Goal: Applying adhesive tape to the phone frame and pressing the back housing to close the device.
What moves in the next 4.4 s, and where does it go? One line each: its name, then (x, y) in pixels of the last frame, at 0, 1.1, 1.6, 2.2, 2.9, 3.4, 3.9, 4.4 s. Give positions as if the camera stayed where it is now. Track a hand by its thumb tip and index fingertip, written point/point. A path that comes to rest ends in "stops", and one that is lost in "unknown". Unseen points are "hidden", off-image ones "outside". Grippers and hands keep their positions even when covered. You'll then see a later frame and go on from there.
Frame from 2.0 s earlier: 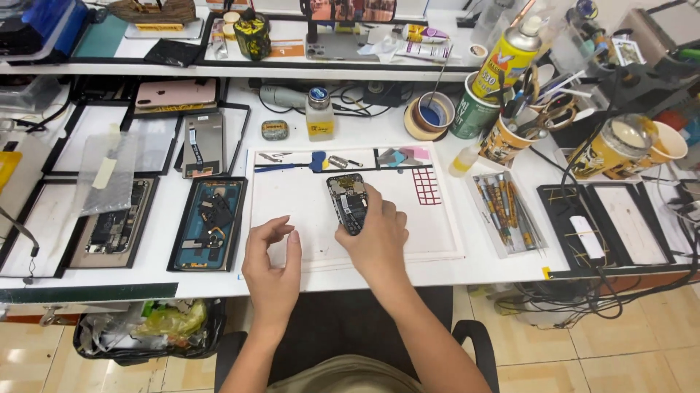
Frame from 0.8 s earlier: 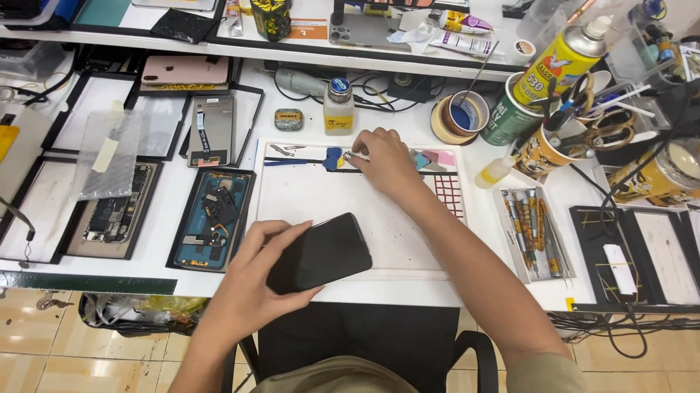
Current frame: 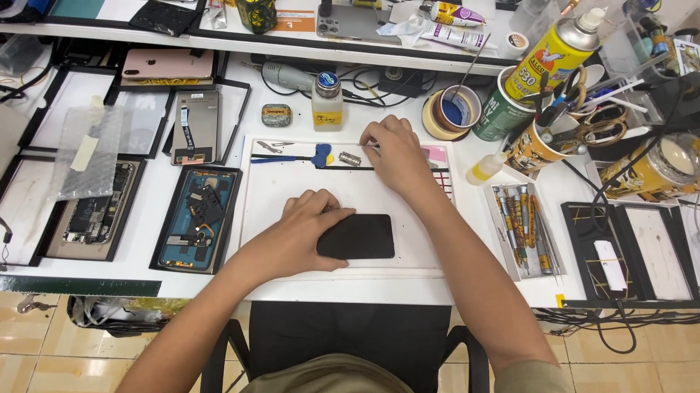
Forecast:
small metal razor blade: (350, 159) (366, 134) (367, 134) (377, 120) (329, 85) stops
left hand: (345, 268)/(346, 215) (341, 97)/(348, 74) (352, 90)/(350, 86) (372, 210)/(367, 177) (348, 251)/(364, 227) (349, 246)/(359, 225) (349, 245)/(360, 225) (351, 246)/(366, 236)
right hand: (370, 151)/(363, 145) (373, 137)/(372, 131) (374, 138)/(371, 130) (380, 126)/(381, 119) (337, 84)/(340, 83) stops

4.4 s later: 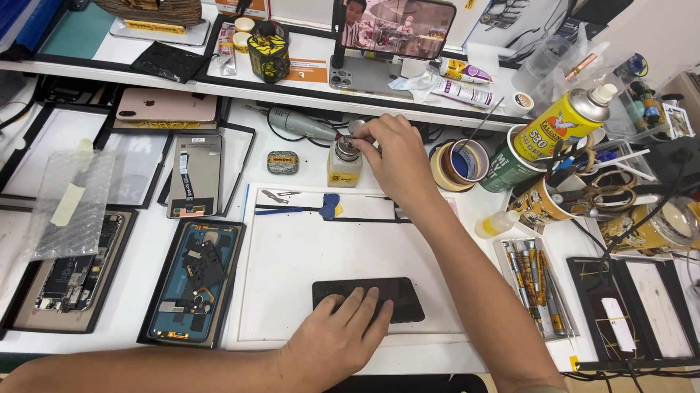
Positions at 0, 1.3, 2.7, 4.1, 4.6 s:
black smartphone: (367, 300) (360, 291) (362, 302) (356, 291) (356, 297)
small metal razor blade: (348, 140) (388, 264) (385, 268) (372, 267) (370, 267)
left hand: (372, 317)/(387, 305) (378, 299)/(382, 286) (387, 306)/(386, 293) (378, 297)/(378, 289) (386, 298)/(379, 291)
right hand: (355, 143)/(355, 140) (393, 263)/(391, 262) (393, 266)/(390, 264) (379, 263)/(378, 267) (376, 262)/(373, 265)

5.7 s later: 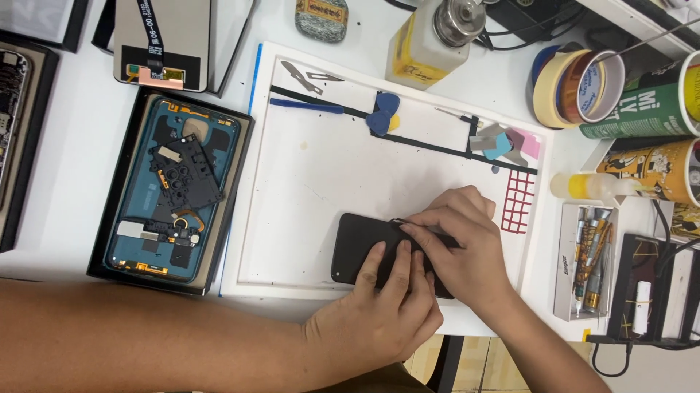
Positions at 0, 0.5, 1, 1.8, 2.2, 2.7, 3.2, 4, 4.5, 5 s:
black smartphone: (396, 254) (395, 259) (405, 266) (401, 264) (396, 259) (395, 256) (401, 267) (402, 268) (402, 264) (401, 247)
small metal razor blade: (398, 222) (385, 220) (390, 222) (367, 220) (356, 219) (349, 216) (347, 218) (354, 221) (374, 209) (438, 218)
left hand: (420, 296)/(421, 288) (424, 298)/(422, 293) (433, 318)/(448, 276) (426, 309)/(447, 273) (419, 298)/(441, 273) (416, 294)/(436, 272) (431, 303)/(452, 275) (420, 296)/(448, 273) (422, 294)/(448, 274) (435, 291)/(447, 258)
right hand: (407, 224)/(407, 227) (392, 225)/(395, 226) (396, 228)/(401, 235) (375, 224)/(374, 226) (362, 223)/(367, 228) (356, 221)/(359, 226) (357, 221)/(361, 226) (364, 222)/(372, 226) (379, 213)/(382, 217) (448, 220)/(439, 217)

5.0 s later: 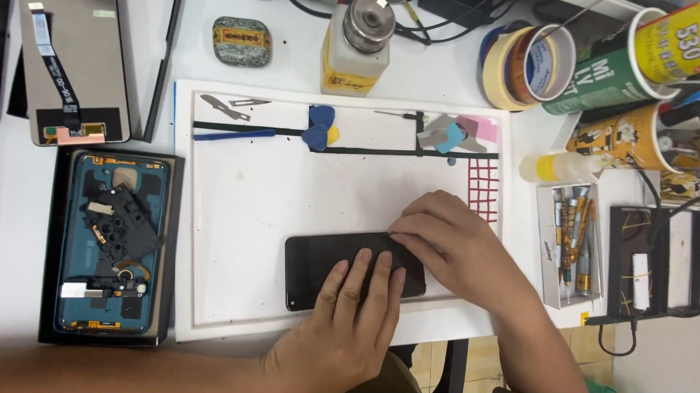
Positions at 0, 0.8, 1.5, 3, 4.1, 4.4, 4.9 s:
black smartphone: (354, 270) (355, 264) (353, 266) (396, 290) (390, 290) (396, 291) (391, 289)
small metal razor blade: (390, 234) (386, 228) (381, 230) (415, 268) (404, 285) (421, 261) (451, 219)
left hand: (392, 313)/(403, 275) (395, 302)/(407, 270) (389, 304)/(407, 272) (391, 311)/(372, 306) (383, 306)/(364, 308) (389, 318)/(367, 304) (374, 327)/(381, 280)
right hand: (400, 235)/(392, 232) (399, 225)/(391, 229) (393, 227)/(388, 230) (424, 270)/(428, 268) (412, 272)/(420, 278) (430, 259)/(433, 258) (457, 227)/(461, 218)

